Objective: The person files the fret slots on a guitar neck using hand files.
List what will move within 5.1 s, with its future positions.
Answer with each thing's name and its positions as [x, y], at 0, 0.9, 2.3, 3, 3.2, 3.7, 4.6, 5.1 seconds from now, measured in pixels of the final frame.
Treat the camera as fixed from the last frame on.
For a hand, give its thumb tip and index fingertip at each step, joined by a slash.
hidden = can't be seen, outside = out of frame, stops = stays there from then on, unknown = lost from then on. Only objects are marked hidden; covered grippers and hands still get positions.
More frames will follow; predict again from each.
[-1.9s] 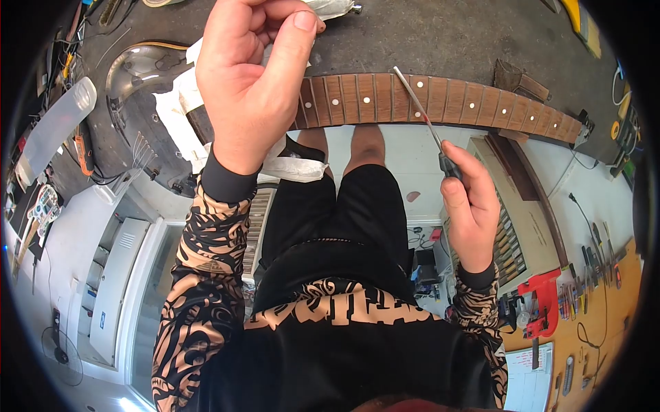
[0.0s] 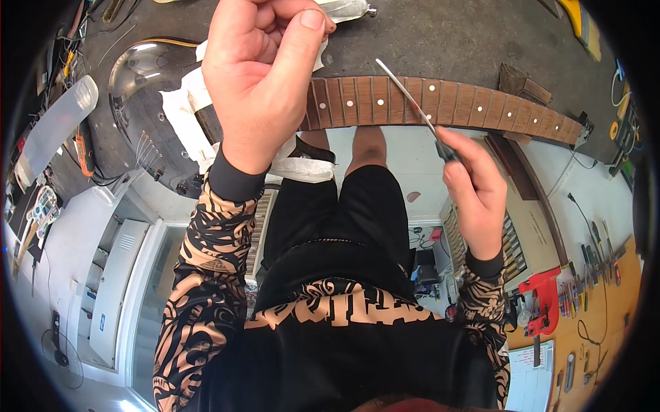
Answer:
thin metal hand file with dark handle: [422, 115] [408, 111] [392, 113] [395, 108] [390, 104] [378, 114] [380, 109] [367, 96]
right hand: [446, 168]/[441, 137] [433, 157]/[430, 121] [414, 162]/[409, 125] [421, 161]/[415, 127] [420, 156]/[413, 121] [404, 160]/[397, 127] [408, 159]/[398, 128] [402, 146]/[387, 116]

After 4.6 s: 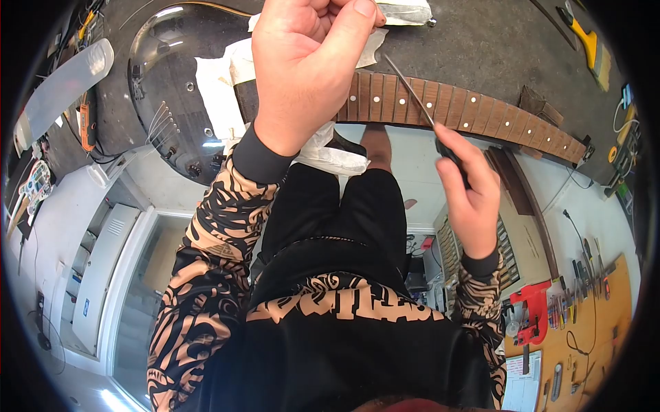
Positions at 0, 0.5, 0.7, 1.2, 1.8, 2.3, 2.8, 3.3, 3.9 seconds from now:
thin metal hand file with dark handle: [426, 111] [418, 98] [420, 116] [415, 109] [418, 113] [414, 123] [412, 119] [394, 101] [388, 100]
left hand: [367, 6]/outside [368, 6]/outside [366, 5]/outside outside outside stops
right hand: [446, 161]/[441, 131] [444, 148]/[436, 119] [441, 160]/[441, 127] [436, 156]/[433, 122] [434, 162]/[435, 128] [433, 176]/[430, 146] [430, 163]/[428, 132] [423, 151]/[413, 117] [413, 152]/[405, 122]

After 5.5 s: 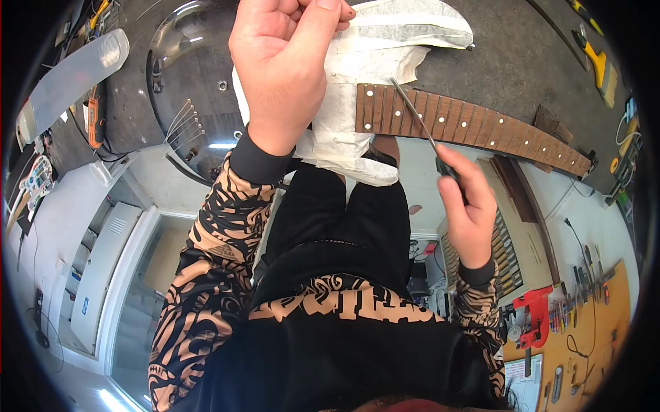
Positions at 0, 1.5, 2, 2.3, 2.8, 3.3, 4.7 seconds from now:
thin metal hand file with dark handle: [427, 133] [410, 133] [414, 137] [403, 114] [384, 127] [399, 132] [401, 130]
right hand: [439, 181]/[440, 149] [425, 185]/[425, 150] [424, 184]/[425, 150] [419, 165]/[416, 131] [403, 180]/[401, 149] [416, 184]/[416, 154] [419, 180]/[416, 151]

